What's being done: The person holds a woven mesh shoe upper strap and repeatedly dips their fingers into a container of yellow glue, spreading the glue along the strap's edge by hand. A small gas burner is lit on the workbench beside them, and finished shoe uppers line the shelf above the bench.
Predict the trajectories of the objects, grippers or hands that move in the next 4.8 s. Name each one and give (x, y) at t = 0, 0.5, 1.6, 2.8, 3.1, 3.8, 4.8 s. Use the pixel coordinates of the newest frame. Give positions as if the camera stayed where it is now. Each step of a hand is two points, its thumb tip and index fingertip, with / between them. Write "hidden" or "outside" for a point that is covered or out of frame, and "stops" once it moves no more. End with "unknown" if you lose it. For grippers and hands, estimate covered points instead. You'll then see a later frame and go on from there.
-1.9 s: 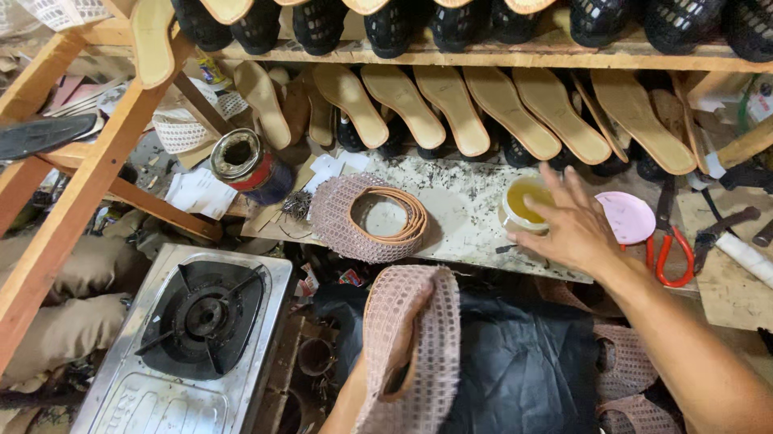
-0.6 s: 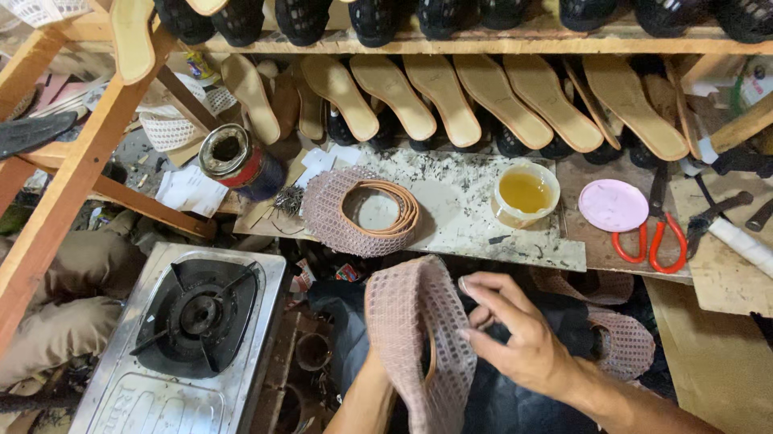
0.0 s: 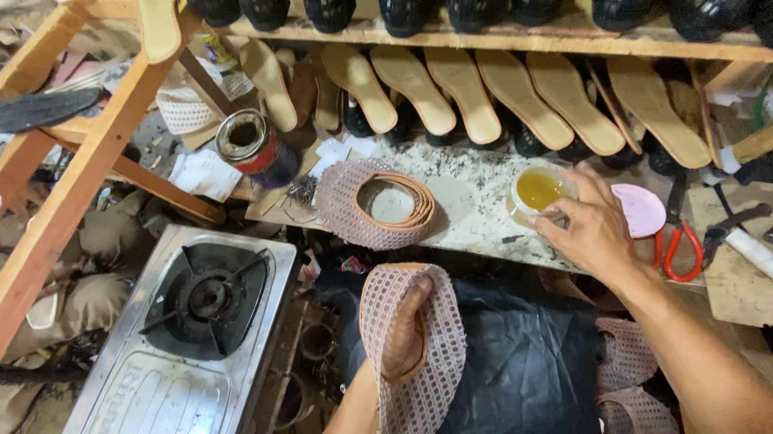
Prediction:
pink woven mesh shoe upper: (414, 342) (433, 341) (420, 338) (416, 342) (422, 346) (428, 340) (414, 335)
left hand: (423, 284)/(431, 284) (441, 291)/(450, 281) (441, 308)/(452, 301) (437, 296)/(448, 286) (448, 316)/(460, 316) (453, 322)/(469, 309) (435, 302)/(456, 303)
right hand: (531, 224)/(549, 209) (499, 319)/(476, 295) (524, 223)/(539, 191) (498, 326)/(483, 301) (506, 258)/(506, 229) (504, 328)/(483, 306) (484, 334)/(474, 293)

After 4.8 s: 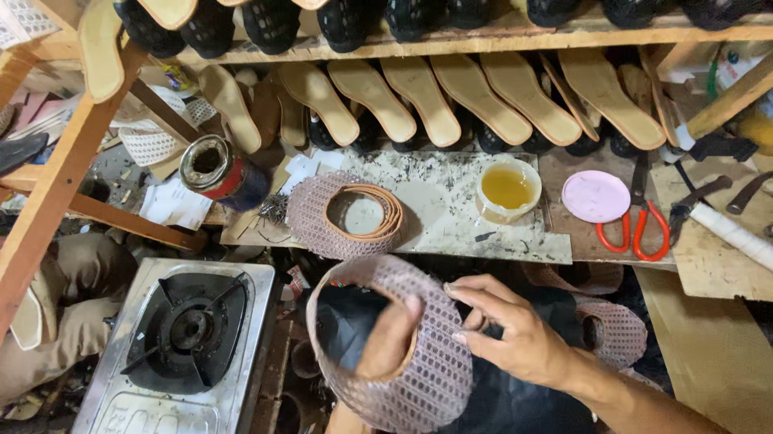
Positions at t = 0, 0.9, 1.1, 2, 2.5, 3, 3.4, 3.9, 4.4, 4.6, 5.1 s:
pink woven mesh shoe upper: (399, 344) (407, 359) (412, 359) (398, 361) (402, 360) (408, 366) (404, 363) (408, 370) (399, 368) (395, 362) (404, 344)
left hand: (416, 308)/(438, 306) (438, 325)/(458, 327) (444, 329)/(462, 326) (436, 336)/(452, 329) (442, 335)/(459, 323) (434, 332)/(441, 317) (427, 330)/(438, 315) (442, 341)/(452, 321) (431, 332)/(442, 316) (415, 321)/(421, 305) (398, 313)/(411, 296)
right hand: (467, 335)/(454, 295) (489, 328)/(468, 308) (490, 325)/(466, 311) (499, 222)/(508, 190) (496, 318)/(468, 301) (476, 326)/(462, 285) (499, 237)/(506, 221) (487, 310)/(457, 298) (485, 312)/(457, 294) (491, 298)/(464, 274) (491, 253)/(490, 231)

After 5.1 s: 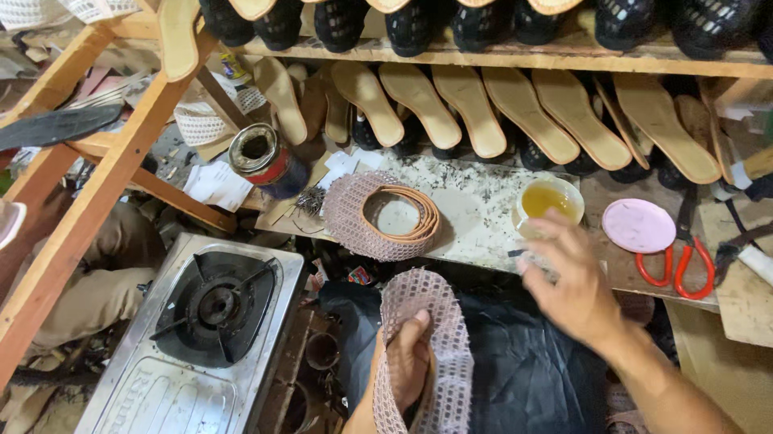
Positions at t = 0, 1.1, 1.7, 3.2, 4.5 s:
pink woven mesh shoe upper: (423, 350) (436, 348) (447, 353) (435, 351) (425, 349)
left hand: (419, 317)/(434, 302) (440, 327)/(449, 305) (461, 338)/(471, 307) (447, 322)/(455, 321) (450, 336)/(462, 340)
right hand: (521, 270)/(524, 247) (538, 237)/(552, 208) (501, 330)/(484, 306) (537, 263)/(546, 253) (495, 311)/(491, 269)

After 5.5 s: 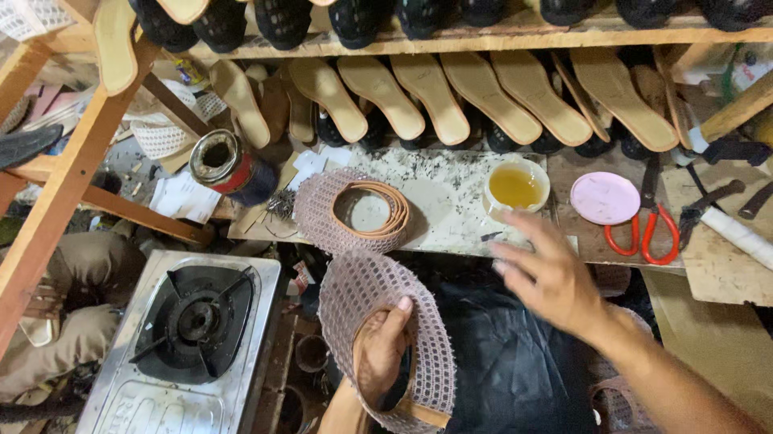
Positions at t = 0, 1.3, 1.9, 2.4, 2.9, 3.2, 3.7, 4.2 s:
pink woven mesh shoe upper: (389, 338) (396, 331) (405, 355) (409, 334) (407, 327) (427, 339) (411, 339) (422, 326)
left hand: (405, 307)/(422, 318) (416, 293)/(434, 303) (415, 316)/(410, 305) (433, 309)/(443, 308) (428, 299)/(439, 301) (429, 308)/(434, 295) (421, 312)/(429, 305) (426, 306)/(436, 294)
right hand: (501, 272)/(493, 248) (480, 334)/(463, 319) (498, 220)/(510, 180) (488, 325)/(468, 302) (487, 330)/(460, 322) (473, 319)/(468, 271) (495, 275)/(491, 258) (491, 345)/(460, 337)

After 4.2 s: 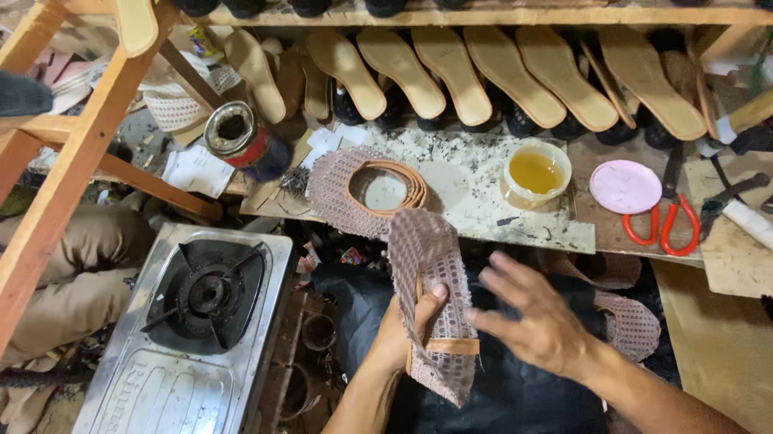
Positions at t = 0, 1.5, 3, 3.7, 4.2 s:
pink woven mesh shoe upper: (434, 307) (416, 293) (611, 270) stops
pink woven mesh shoe upper: (366, 190) (366, 190) (366, 190) (373, 192) (445, 321)
left hand: (437, 288)/(447, 277) (429, 293)/(441, 287) (402, 299)/(395, 277) (390, 241)/(384, 239) (469, 365)/(456, 348)
right hand: (500, 330)/(472, 319) (459, 371)/(489, 303) (669, 270)/(653, 270) (607, 321)/(607, 301) (490, 333)/(522, 272)

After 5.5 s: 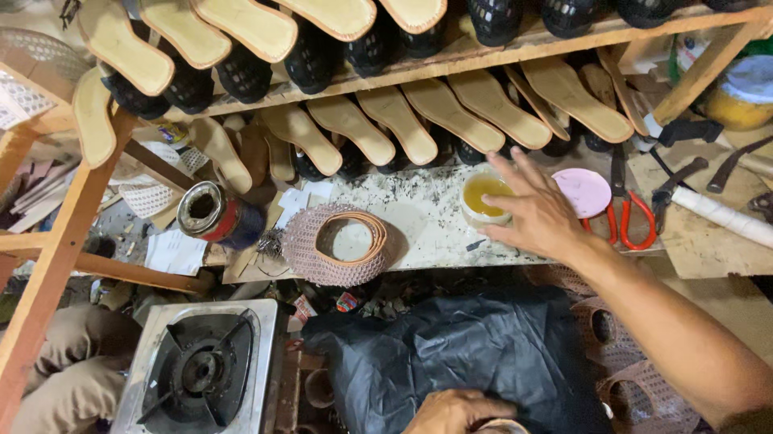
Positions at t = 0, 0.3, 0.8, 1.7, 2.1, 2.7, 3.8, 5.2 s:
pink woven mesh shoe upper: (498, 427) (475, 400) (377, 386) (424, 382) (401, 385) (424, 376) (427, 368) (418, 370)
left hand: (499, 433)/(506, 407) (449, 368)/(454, 357) (403, 317)/(420, 320) (409, 333)/(402, 314) (400, 322)/(401, 308) (426, 315)/(436, 301) (419, 304)/(429, 291) (420, 308)/(424, 301)
right hand: (488, 236)/(488, 203) (500, 228)/(511, 214) (469, 341)/(455, 311) (494, 243)/(485, 220) (492, 241)/(498, 234) (490, 334)/(455, 322) (481, 341)/(457, 319) (492, 270)/(495, 257)

